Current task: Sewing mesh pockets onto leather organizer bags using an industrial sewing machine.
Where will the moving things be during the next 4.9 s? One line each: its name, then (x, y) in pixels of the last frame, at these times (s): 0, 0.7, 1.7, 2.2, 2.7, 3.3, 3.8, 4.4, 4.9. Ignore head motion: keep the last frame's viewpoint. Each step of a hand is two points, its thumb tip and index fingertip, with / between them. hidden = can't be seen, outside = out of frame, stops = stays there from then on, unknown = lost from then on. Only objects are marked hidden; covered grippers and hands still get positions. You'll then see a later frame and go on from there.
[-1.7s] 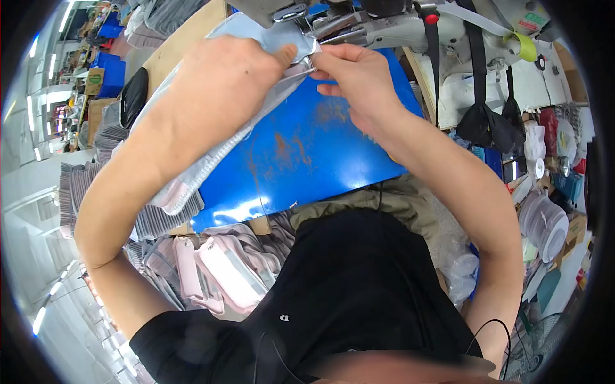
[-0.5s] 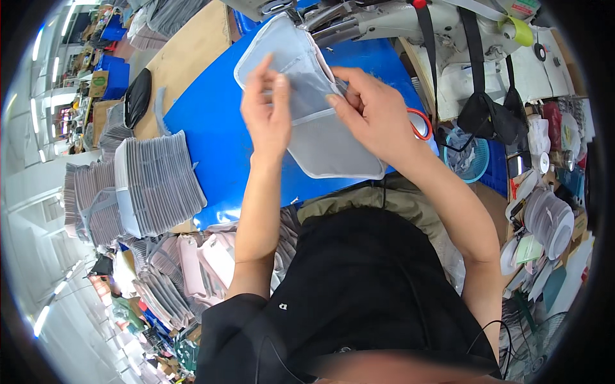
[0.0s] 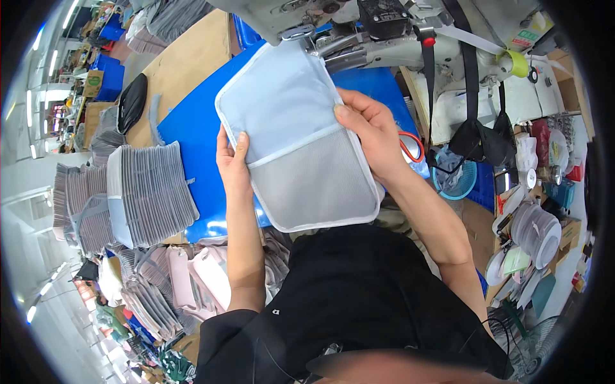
gray mesh-pocket organizer bag: (296, 139) (289, 130) (266, 128) (249, 94) (242, 97) (250, 140) (250, 146) (261, 189) (286, 198)
scissors with red and yellow handles: (408, 146) (408, 146) (408, 146) (408, 146) (408, 146) (380, 140) (359, 147) (359, 130) (333, 120)
left hand: (243, 133)/(229, 120) (215, 117)/(208, 103) (235, 156)/(213, 131) (217, 111)/(201, 93) (226, 110)/(206, 95) (238, 157)/(226, 145) (244, 159)/(229, 146) (242, 196)/(273, 190) (205, 173)/(200, 141)
right hand: (337, 109)/(320, 94) (410, 49)/(403, 50) (360, 138)/(339, 127) (420, 63)/(405, 51) unknown

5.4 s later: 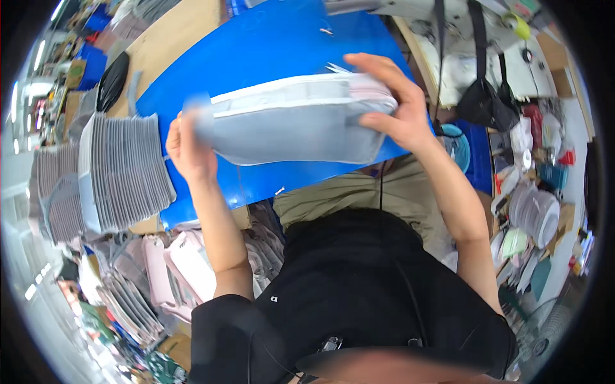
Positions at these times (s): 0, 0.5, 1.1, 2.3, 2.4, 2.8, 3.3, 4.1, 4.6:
gray mesh-pocket organizer bag: (293, 120) (327, 110) (309, 143) (244, 50) (236, 19) outside outside hidden hidden
scissors with red and yellow handles: (338, 69) (338, 69) (338, 69) (338, 69) (346, 75) (355, 80) (359, 84) (361, 96) (352, 92)
pink leather bag shell: hidden hidden hidden hidden hidden hidden hidden (212, 272) (225, 207)
left hand: (182, 123)/(195, 114) (172, 123)/(185, 110) (192, 155)/(199, 128) (192, 75)/(201, 68) (185, 45)/(193, 38) outside (263, 67)/(261, 57) (227, 259)/(217, 265) (209, 161)/(212, 167)
right hand: (368, 88)/(358, 59) (339, 90)/(339, 63) (392, 79)/(357, 74) (370, 77)/(373, 61) (379, 94)/(383, 76) (379, 125)/(383, 104) (378, 127)/(385, 100) (377, 110)/(380, 88) (364, 117)/(364, 91)

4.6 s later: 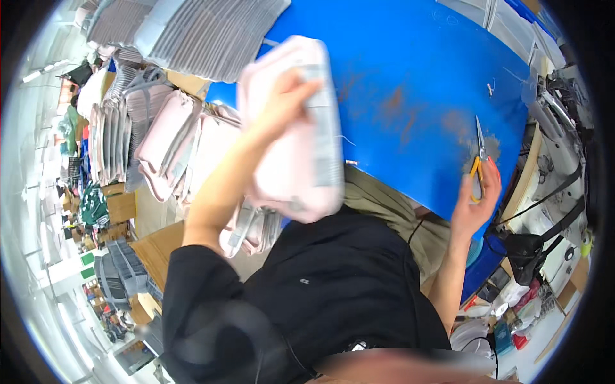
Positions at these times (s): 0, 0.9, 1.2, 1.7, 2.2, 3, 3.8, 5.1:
pink leather bag shell: (291, 130) (392, 154) (405, 105) (405, 105) (406, 108) (432, 144) (523, 87) (471, 133)
gray mesh pocket panel: hidden outside (379, 181) (379, 206) (387, 165) (404, 189) (467, 121) (489, 103)
left hand: (321, 83)/(317, 89) outside (316, 221)/(351, 215) (373, 117)/(363, 125) (377, 88)/(380, 84) (403, 112)/(393, 109) (510, 40)/(505, 33) (517, 46)/(527, 30)
right hand: (462, 178)/(479, 162) (450, 121)/(451, 113) (454, 152)/(433, 136) (420, 180)/(420, 182) (426, 137)/(433, 139) (456, 189)/(473, 204) (516, 145)/(503, 146) (535, 112)/(524, 104)

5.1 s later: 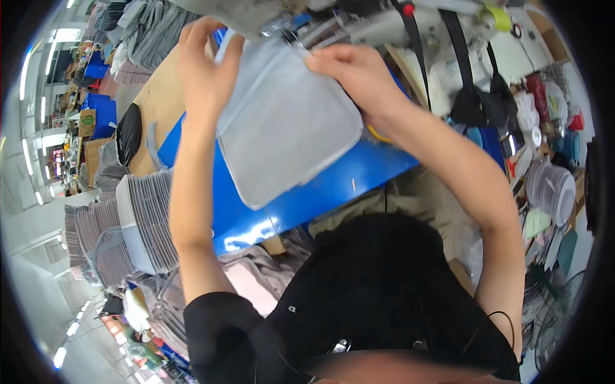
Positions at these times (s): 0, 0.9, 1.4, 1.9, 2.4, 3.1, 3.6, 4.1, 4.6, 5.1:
pink leather bag shell: (303, 144) (314, 135) (291, 117) (292, 89) (275, 99) (277, 124) (278, 130) (313, 130) (325, 144) (328, 121)
gray mesh pocket panel: (283, 115) (267, 106) (236, 91) (235, 85) (234, 87) (261, 68) (252, 65) (229, 91) (252, 98) (275, 108)
left hand: (246, 51)/(231, 31) (319, 132)/(324, 123) (293, 86)/(295, 78) (300, 93)/(283, 89) (277, 116)/(271, 109) (244, 108)/(269, 73) (212, 96)/(268, 66) (264, 114)/(283, 65) (300, 100)/(293, 67) (311, 143)/(312, 136)
right hand: (304, 64)/(301, 68) (324, 111)/(318, 111) (295, 68)/(291, 68) (286, 55)/(289, 63) (286, 59)/(288, 64) (291, 81)/(286, 71) (295, 83)/(288, 74) (298, 77)/(292, 67) (298, 78)/(296, 68) (336, 126)/(329, 111)

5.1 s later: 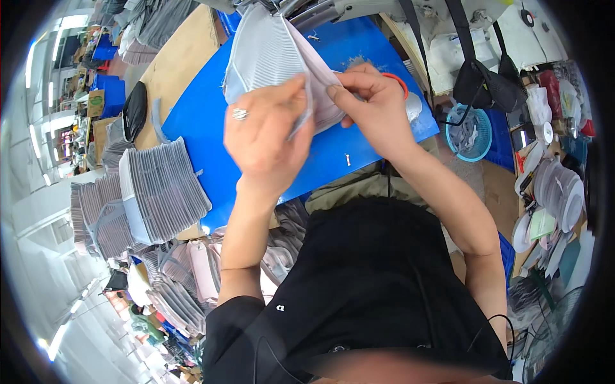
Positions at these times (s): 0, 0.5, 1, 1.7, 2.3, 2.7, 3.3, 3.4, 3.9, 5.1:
pink leather bag shell: (319, 86) (306, 86) (290, 58) (281, 99) (250, 117) (300, 132) (337, 101) (339, 100) (342, 101) (276, 72)
gray mesh pocket panel: (267, 72) (252, 64) (260, 54) (251, 64) (223, 59) (239, 81) (294, 106) (294, 101) (285, 112) (259, 41)
left hand: (302, 108)/(299, 99) (302, 81)/(303, 74) (303, 94)/(292, 68) (252, 75)/(258, 35) (221, 62)/(260, 30) (269, 69)/(275, 38) (318, 67)/(298, 45) (342, 113)/(317, 78) (345, 157)/(356, 149) (251, 65)/(250, 29)
right hand: (331, 94)/(326, 79) (312, 69)/(304, 64) (280, 30)/(282, 32) (296, 53)/(289, 40) (289, 43)/(288, 38) (292, 38)/(289, 33) (352, 115)/(339, 92) (366, 142)/(353, 116) (362, 146)/(353, 136) (287, 37)/(285, 33)

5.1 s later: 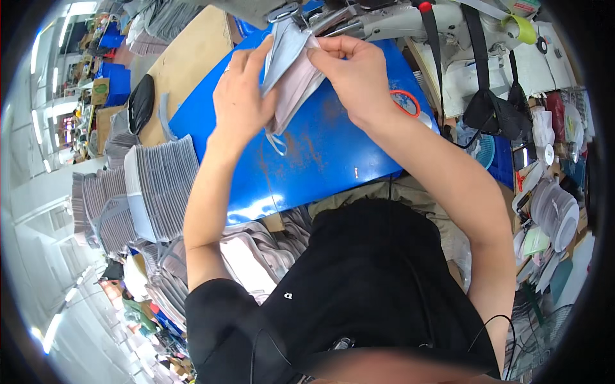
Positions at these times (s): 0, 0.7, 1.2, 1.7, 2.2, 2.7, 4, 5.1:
pink leather bag shell: (296, 86) (265, 109) (270, 111) (271, 111) (273, 110) (274, 110) (344, 123) (339, 103)
gray mesh pocket panel: (281, 53) (258, 50) (245, 49) (252, 47) (255, 44) (260, 52) (261, 82) (285, 92)
left hand: (270, 76)/(272, 40) (231, 81)/(273, 57) (240, 78)/(291, 53) (240, 79)/(291, 54) (243, 80)/(294, 56) (231, 85)/(278, 62) (316, 87)/(306, 51) (323, 120)/(315, 103)
right hand: (310, 53)/(308, 47) (317, 65)/(320, 49) (317, 71)/(327, 69) (320, 70)/(331, 64) (322, 64)/(329, 46) (324, 76)/(317, 61) (321, 61)/(320, 52) (361, 112)/(364, 88)

